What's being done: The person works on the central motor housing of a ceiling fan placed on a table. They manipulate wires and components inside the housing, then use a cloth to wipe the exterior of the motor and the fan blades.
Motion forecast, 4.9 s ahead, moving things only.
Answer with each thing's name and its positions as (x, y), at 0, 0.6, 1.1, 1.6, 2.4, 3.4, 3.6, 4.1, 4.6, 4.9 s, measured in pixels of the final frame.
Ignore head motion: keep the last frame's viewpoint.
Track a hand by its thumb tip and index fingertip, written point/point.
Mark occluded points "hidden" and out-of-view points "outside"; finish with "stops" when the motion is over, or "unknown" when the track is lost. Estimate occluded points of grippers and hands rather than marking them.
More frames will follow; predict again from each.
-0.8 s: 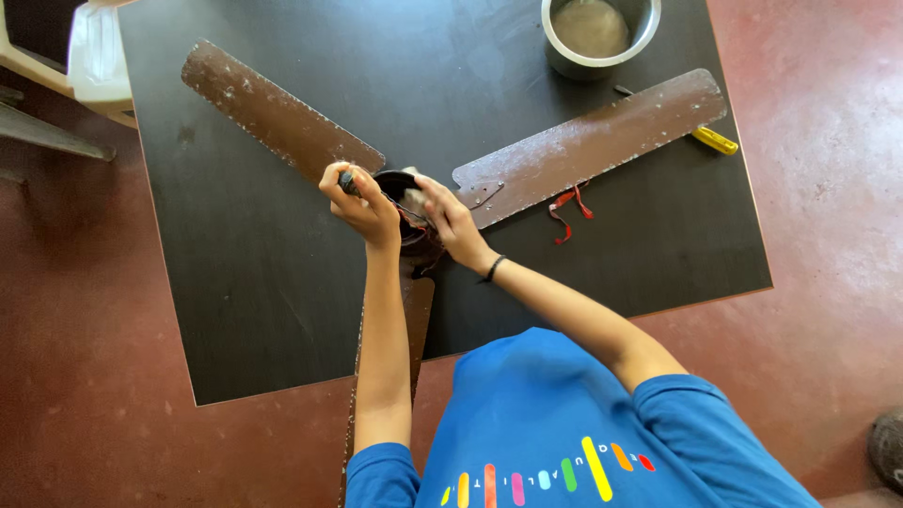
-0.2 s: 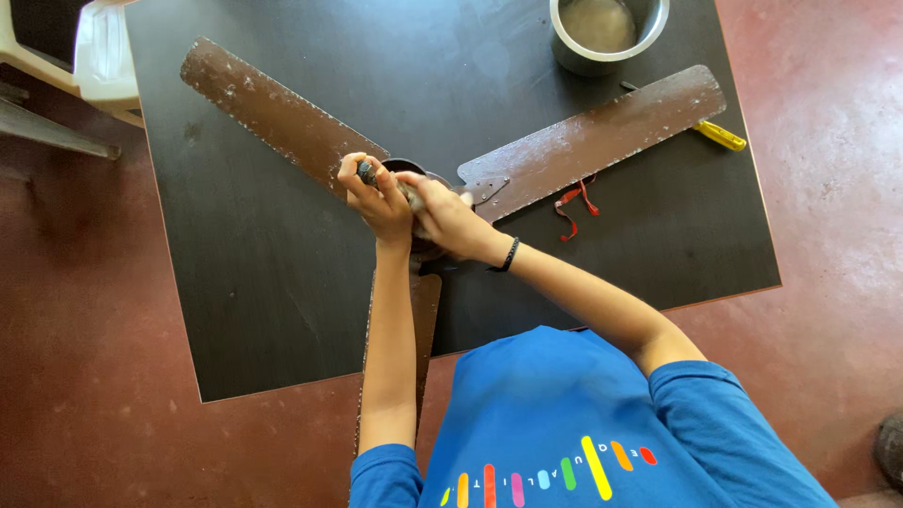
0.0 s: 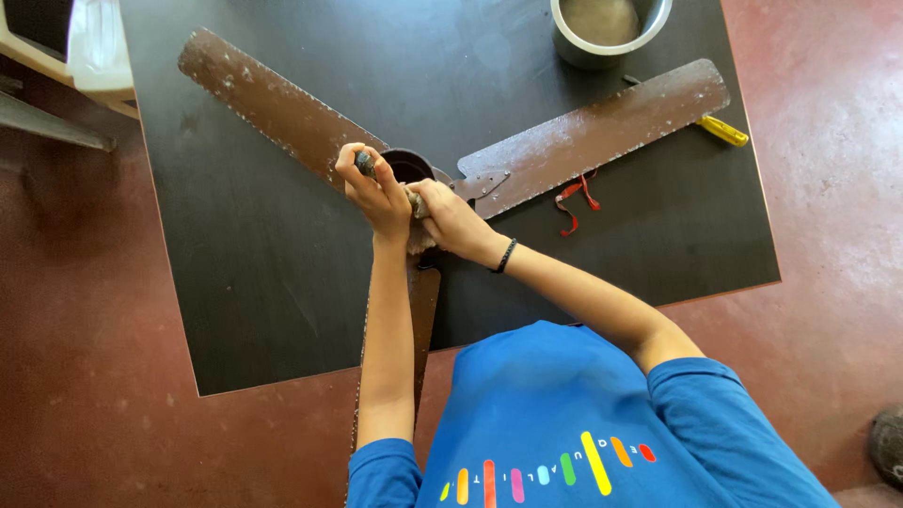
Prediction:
dirty beige cloth: (419, 226) (498, 217) (535, 209) (539, 206) (565, 278) stops
twisted red and black wires: (430, 194) (436, 185) (450, 180) (461, 180) (407, 188) (421, 187) (431, 173) (423, 187) (422, 195) (432, 180)
left hand: (376, 163)/(366, 151) (377, 164)/(366, 152) (495, 178)/(510, 173) (463, 168)/(487, 166) (492, 209)/(494, 196) (413, 184)/(428, 186) (410, 184)/(421, 171) (410, 185)/(424, 177) (414, 185)/(421, 177) (418, 187)/(426, 172)
right hand: (422, 214)/(406, 186) (519, 205)/(507, 187) (533, 203)/(524, 187) (556, 215)/(547, 201) (417, 195)/(414, 181) (435, 189)/(434, 182) (437, 204)/(435, 203) (429, 180)/(428, 168) (439, 203)/(441, 202) (436, 208)/(442, 205)

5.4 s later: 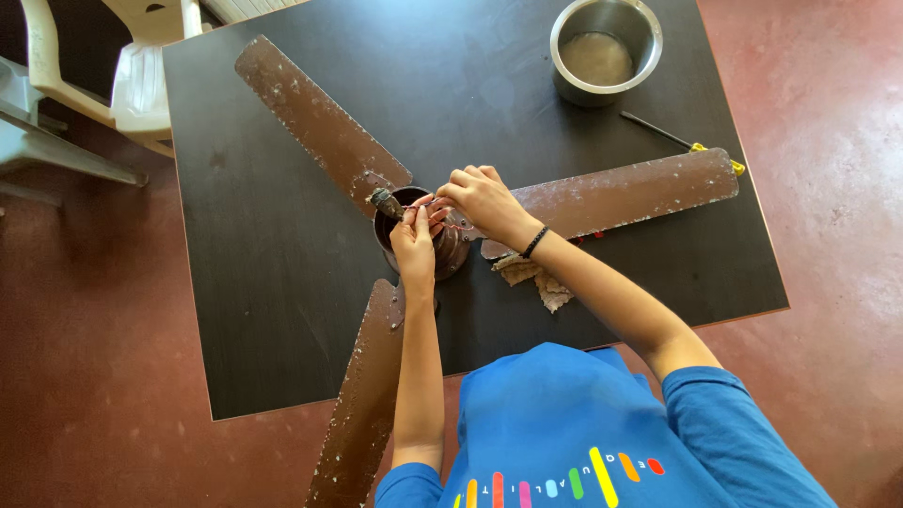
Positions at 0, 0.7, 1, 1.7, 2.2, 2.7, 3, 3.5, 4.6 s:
twisted red and black wires: (432, 206) (450, 196) (435, 205) (429, 204) (441, 202) (442, 213) (439, 217) (440, 215) (436, 205)
right hand: (444, 205)/(440, 195) (441, 233)/(446, 232) (438, 228)/(448, 215) (443, 206)/(450, 208) (445, 233)/(451, 229) (457, 197)/(451, 187) (446, 177)/(451, 178) (452, 240)/(457, 238) (440, 171)/(440, 172)

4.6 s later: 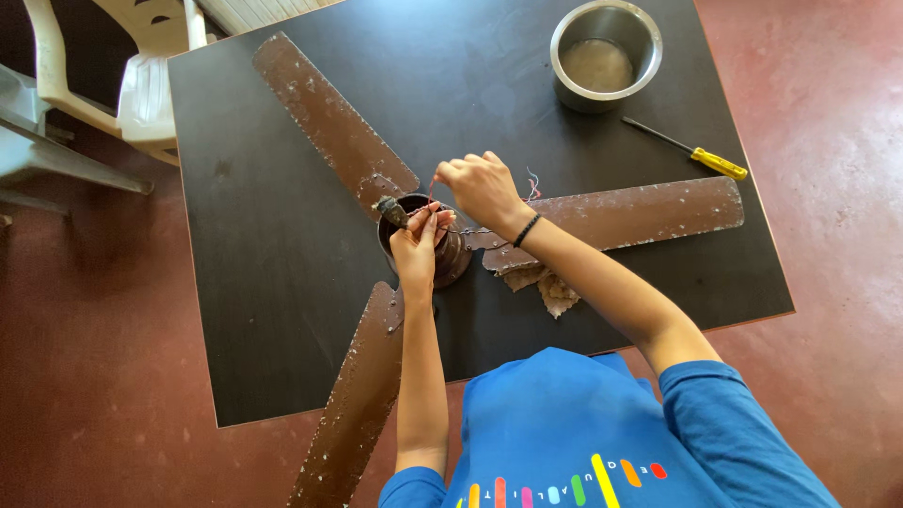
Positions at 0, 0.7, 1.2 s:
right hand: (444, 178)/(444, 179) (457, 238)/(462, 237) (465, 221)/(474, 207)

